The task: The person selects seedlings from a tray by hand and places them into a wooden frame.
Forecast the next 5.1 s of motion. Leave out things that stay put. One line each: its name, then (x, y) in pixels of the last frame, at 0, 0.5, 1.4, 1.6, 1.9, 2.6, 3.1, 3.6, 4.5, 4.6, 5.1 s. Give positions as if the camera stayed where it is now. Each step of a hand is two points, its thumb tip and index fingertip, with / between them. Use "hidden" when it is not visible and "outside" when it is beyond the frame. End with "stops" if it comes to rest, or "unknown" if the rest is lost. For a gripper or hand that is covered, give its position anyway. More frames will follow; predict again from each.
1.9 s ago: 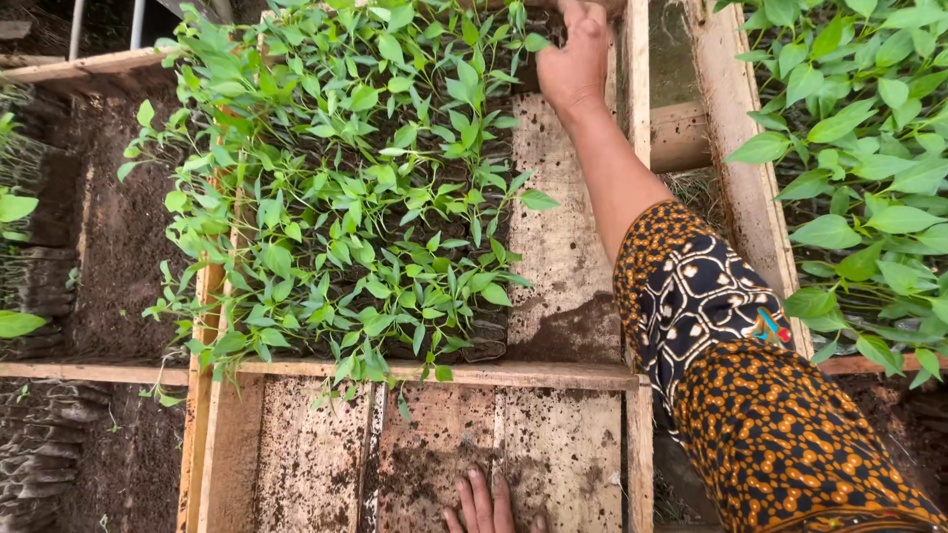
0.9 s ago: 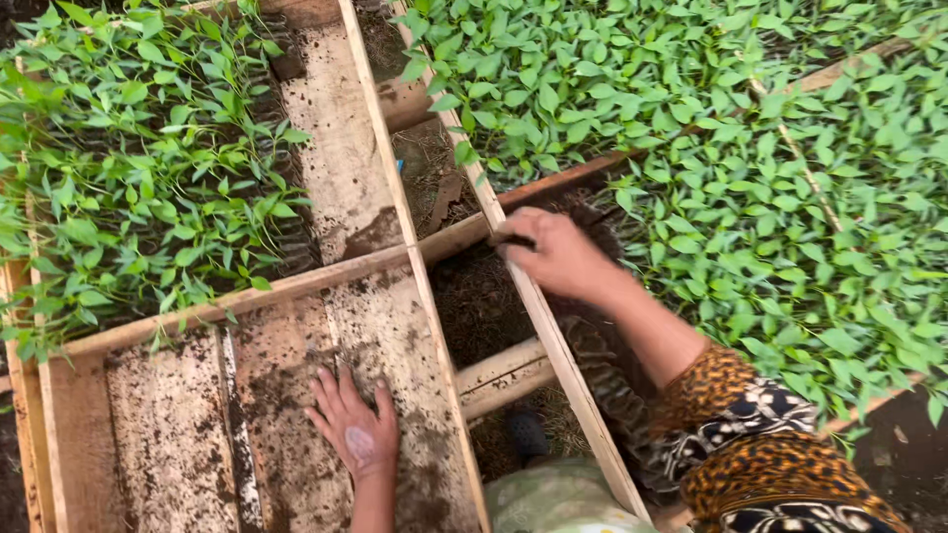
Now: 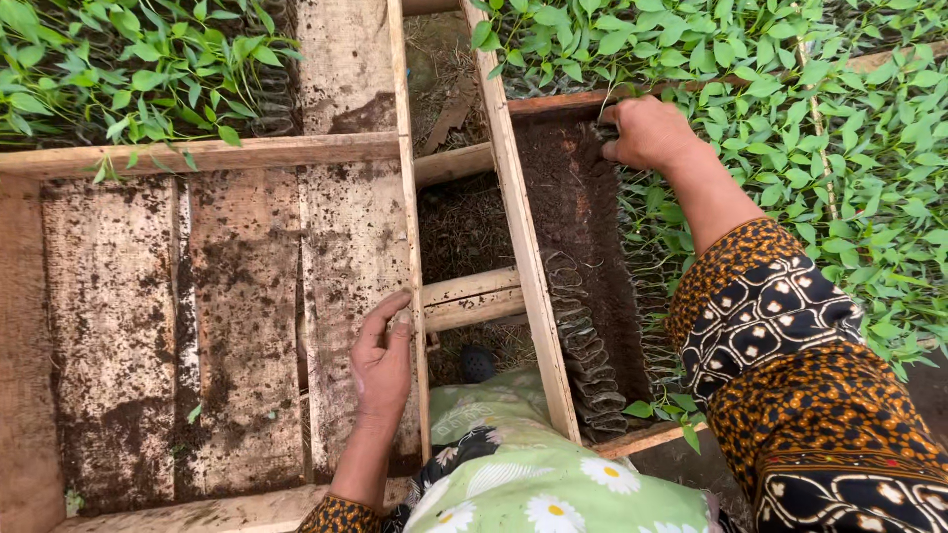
bunch of seedlings in small soil bags: (606, 133) (547, 228) (477, 282) (448, 288) (431, 298) (420, 320) (427, 328) (427, 331) stops
small soil-filled plastic bag: hidden hidden hidden hidden (644, 163) (561, 193) (564, 234) (561, 238) stops
left hand: (400, 316)/(407, 297) (414, 299)/(422, 281) (439, 258)/(469, 266) (428, 259)/(449, 282) (427, 266)/(432, 297) (419, 293)/(435, 289) (426, 299)/(441, 296) (426, 303)/(441, 298) (435, 305)/(448, 304) stops
right hand: (606, 149)/(601, 126) (550, 256)/(542, 228) (495, 279)/(481, 275) (565, 215)/(550, 213) (652, 165)/(642, 163) (584, 182)/(575, 192) (563, 241)/(554, 227) (563, 241)/(561, 236) (634, 188)/(603, 173) (633, 192)/(602, 175) (634, 205)/(602, 181)

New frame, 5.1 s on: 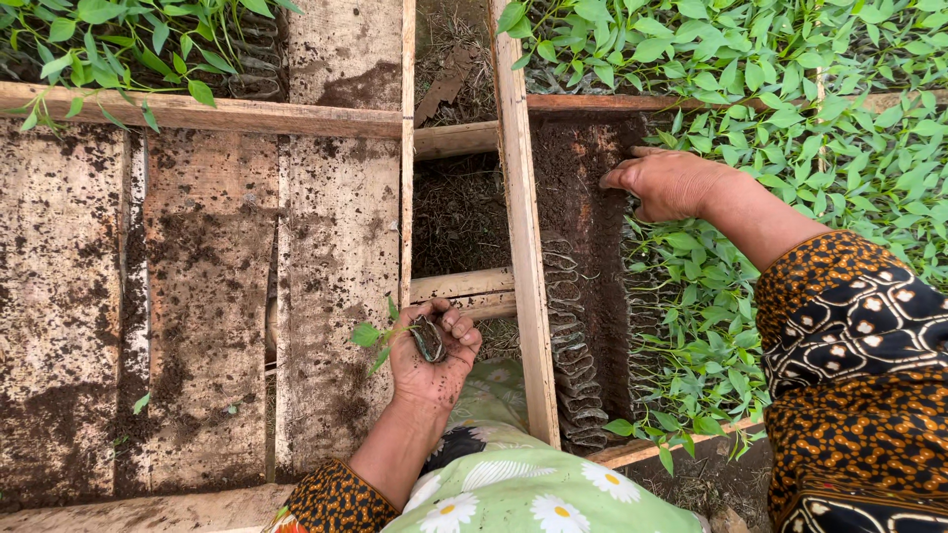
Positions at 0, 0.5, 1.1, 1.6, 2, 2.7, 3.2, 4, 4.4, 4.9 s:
bunch of seedlings in small soil bags: (425, 338) (443, 335) (474, 318) (446, 316) (437, 314) (387, 275) outside outside outside outside
left hand: (429, 308)/(443, 306) (449, 296)/(467, 275) (450, 285)/(470, 260) (417, 284)/(444, 275) (412, 290)/(437, 271) (339, 270)/(355, 239) (362, 244)/(333, 208) (371, 250)/(346, 217) (368, 243)/(346, 214) (368, 247)/(339, 208)
right hand: (642, 219)/(611, 189) (640, 191)/(613, 158) (499, 267)/(496, 251) (475, 288)/(473, 269) (481, 280)/(476, 264) (375, 320)/(383, 218) outside outside outside (408, 56)/(383, 54)

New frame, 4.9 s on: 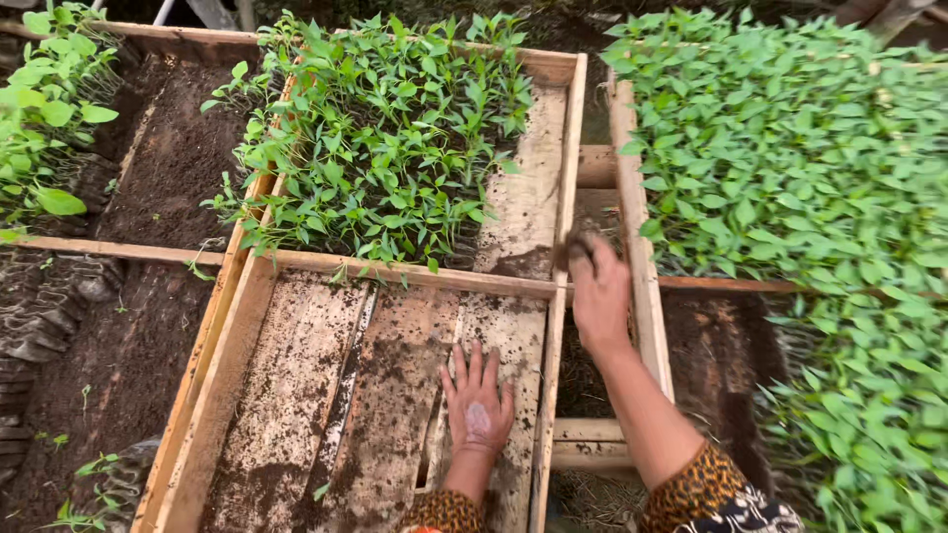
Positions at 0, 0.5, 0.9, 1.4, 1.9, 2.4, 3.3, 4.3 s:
left hand: (511, 380)/(494, 345) (450, 491)/(447, 453) outside/(448, 505) outside outside outside outside outside
right hand: (576, 249)/(558, 247) (596, 519)/(592, 532) outside outside outside (771, 500)/(752, 482) (797, 393)/(775, 405) (770, 447)/(787, 433)

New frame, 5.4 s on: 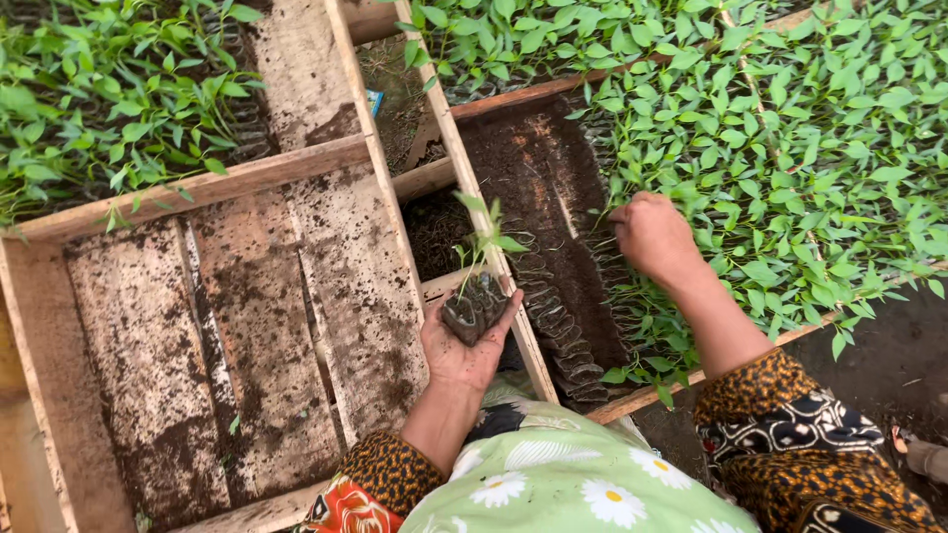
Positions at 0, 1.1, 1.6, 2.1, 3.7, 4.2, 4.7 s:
bunch of leafy seedlings in small soil bags: (476, 301) (469, 300) (436, 308) (430, 303) hidden outside (386, 379)
small seedling in a soil bag: hidden hidden hidden (405, 339) outside hidden hidden
left hand: (449, 290)/(471, 280) (435, 298)/(455, 268) (405, 314)/(419, 283) (393, 319)/(411, 288) unknown
right hand: (617, 227)/(612, 227) (510, 283)/(515, 286) (460, 327)/(451, 312) (455, 334)/(433, 332) (5, 437)/outside (151, 508)/(113, 529) (610, 256)/(595, 243)

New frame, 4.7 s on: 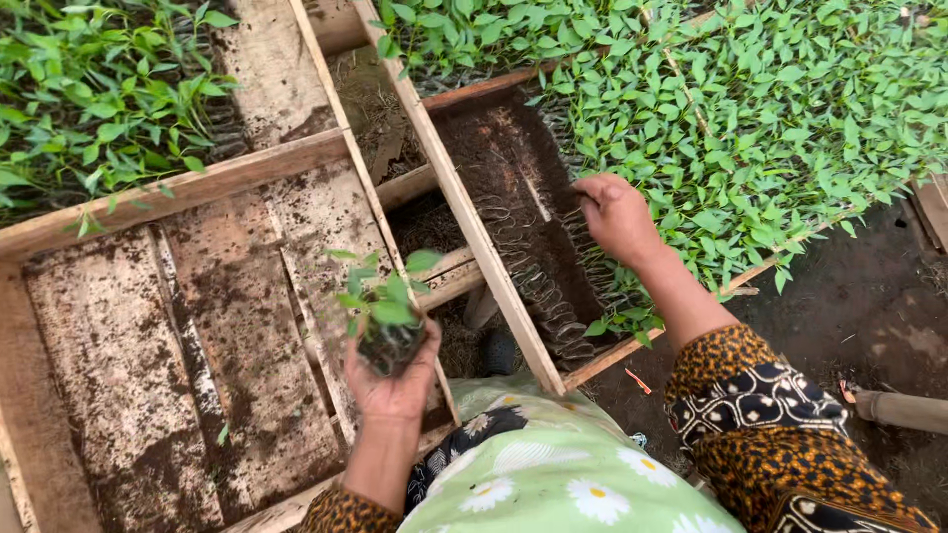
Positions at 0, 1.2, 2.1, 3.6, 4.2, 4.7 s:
bunch of leafy seedlings in small soil bags: (388, 333) (410, 274) (260, 26) hidden hidden hidden
small soil-filled plastic bag: hidden hidden hidden hidden (582, 221) (493, 205)
left hand: (360, 321)/(380, 309) (376, 271)/(394, 255) (323, 237)/(305, 223) (341, 243)/(326, 230) (384, 329)/(380, 314) (396, 316)/(394, 299)
right hand: (581, 203)/(566, 194) (406, 220)/(419, 221) (264, 67)/(271, 18) (578, 200)/(563, 196) (583, 219)/(580, 219) (495, 187)/(481, 191)

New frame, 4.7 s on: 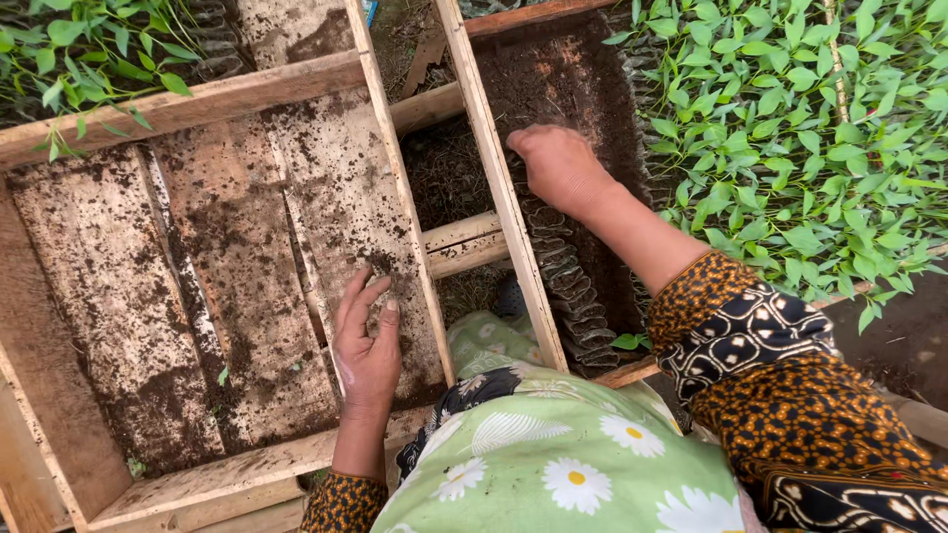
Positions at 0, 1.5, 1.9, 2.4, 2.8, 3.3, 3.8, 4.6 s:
single green seedling in a soil bag: hidden (553, 250) (399, 268) (384, 316) (395, 310) (433, 315) (430, 316) (399, 332)
small soil-filled plastic bag: hidden hidden (628, 218) (509, 145) (510, 155) (510, 155) (510, 155) hidden
tiny sprout in a soil bag: hidden hidden hidden hidden hidden (638, 220) (554, 98) (514, 122)
left hand: (386, 302)/(387, 281) (543, 266)/(537, 224) (380, 275)/(403, 246) (365, 283)/(385, 275) (390, 281)/(397, 296) (427, 279)/(441, 291) (415, 286)/(443, 275) (386, 303)/(413, 292)
right hand: (529, 149)/(511, 149) (580, 222)/(549, 215) (631, 226)/(627, 219) (547, 127)/(518, 130) (531, 148)/(516, 123) (642, 230)/(634, 227) (571, 92)/(545, 91) (515, 121)/(513, 120)

